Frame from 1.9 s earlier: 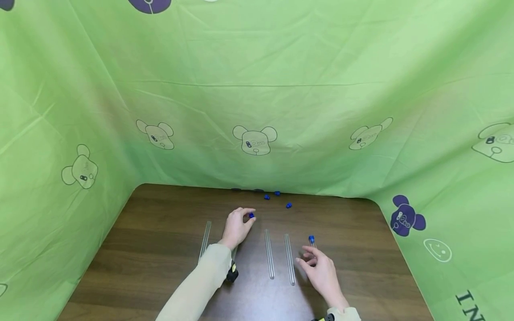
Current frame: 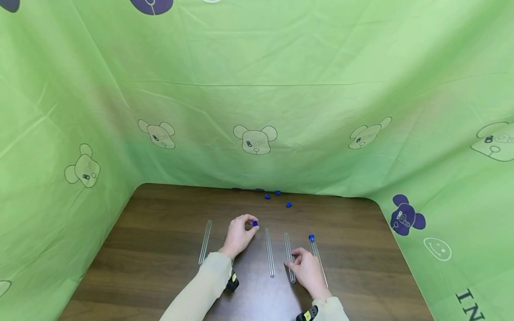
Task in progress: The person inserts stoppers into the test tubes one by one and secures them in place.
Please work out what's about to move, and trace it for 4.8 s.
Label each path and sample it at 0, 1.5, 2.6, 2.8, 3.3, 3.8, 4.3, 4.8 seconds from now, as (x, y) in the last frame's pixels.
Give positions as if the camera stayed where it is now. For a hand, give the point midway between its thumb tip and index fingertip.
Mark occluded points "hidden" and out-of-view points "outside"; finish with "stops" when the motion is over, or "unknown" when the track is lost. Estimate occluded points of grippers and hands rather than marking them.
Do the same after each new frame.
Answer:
clear glass test tube: (290, 259) (290, 253) (287, 249) (286, 249) (284, 249) (281, 250) (278, 252) (274, 252)
right hand: (303, 258) (304, 254) (301, 252) (300, 252) (297, 254) (295, 254) (293, 255) (289, 256)

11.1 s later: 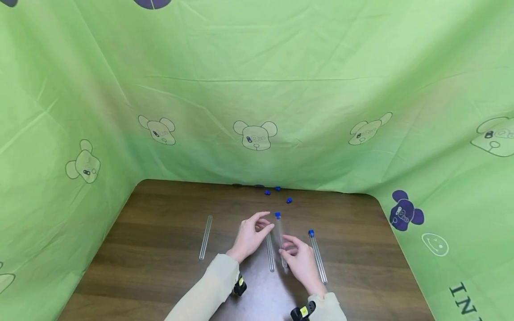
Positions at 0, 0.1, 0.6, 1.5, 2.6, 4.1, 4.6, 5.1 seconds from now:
clear glass test tube: (282, 243) (282, 243) (287, 245) (293, 251) stops
blue stopper: (278, 215) (279, 215) (283, 218) (289, 225) (289, 229) stops
right hand: (295, 243) (296, 243) (300, 247) (306, 252) (308, 255) (308, 249) (310, 243) (310, 234)

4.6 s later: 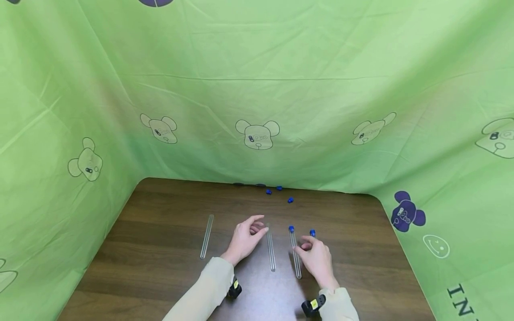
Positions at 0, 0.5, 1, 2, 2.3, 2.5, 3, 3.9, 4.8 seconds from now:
blue stopper: (291, 200) (291, 200) (291, 200) (291, 200) (291, 200) (291, 200) (290, 201) (285, 206) (283, 209)
left hand: (280, 222) (283, 227) (285, 231) (284, 236) (284, 237) (284, 238) (284, 237) (284, 240) (282, 241)
right hand: (311, 243) (312, 234) (311, 225) (309, 206) (306, 202) (306, 201) (303, 200) (297, 206) (297, 208)

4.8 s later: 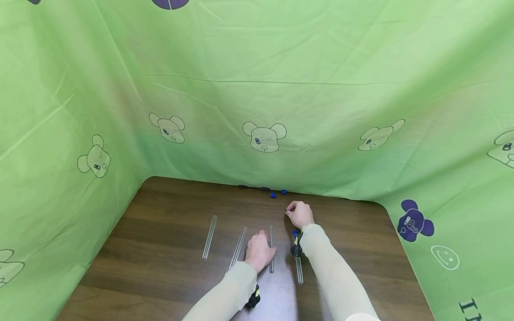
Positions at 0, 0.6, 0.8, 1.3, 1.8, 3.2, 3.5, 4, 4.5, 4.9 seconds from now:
clear glass test tube: (271, 249) (270, 243) (269, 238) (268, 236) (266, 230) (259, 224) (261, 226) (262, 228) stops
blue stopper: (288, 212) (288, 208) (288, 207) (289, 198) (291, 193) (291, 194) (290, 198) (286, 208) (283, 212) (282, 212)
left hand: (286, 245) (283, 243) (282, 237) (283, 230) (282, 226) (275, 224) (276, 226) (277, 229) stops
right hand: (301, 212) (301, 205) (301, 203) (302, 197) (304, 192) (304, 191) (304, 194) (300, 202) (298, 206) (297, 208)

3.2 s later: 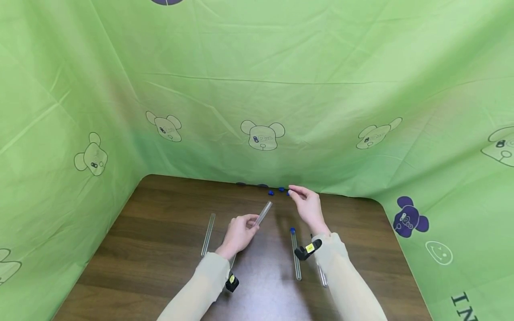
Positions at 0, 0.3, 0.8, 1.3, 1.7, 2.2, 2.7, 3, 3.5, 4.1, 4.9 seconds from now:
clear glass test tube: (258, 222) (259, 224) (260, 226) (262, 227) (263, 228) (263, 229) (263, 229) (264, 229) (265, 230) (265, 230) (269, 230)
blue stopper: (289, 192) (288, 195) (284, 205) (281, 210) (280, 210) (279, 211) (278, 212) (279, 211) stops
left hand: (273, 222) (274, 223) (275, 227) (276, 229) (277, 229) (278, 231) (278, 231) (278, 231) stops
right hand: (303, 189) (302, 192) (298, 200) (296, 204) (295, 206) (294, 207) stops

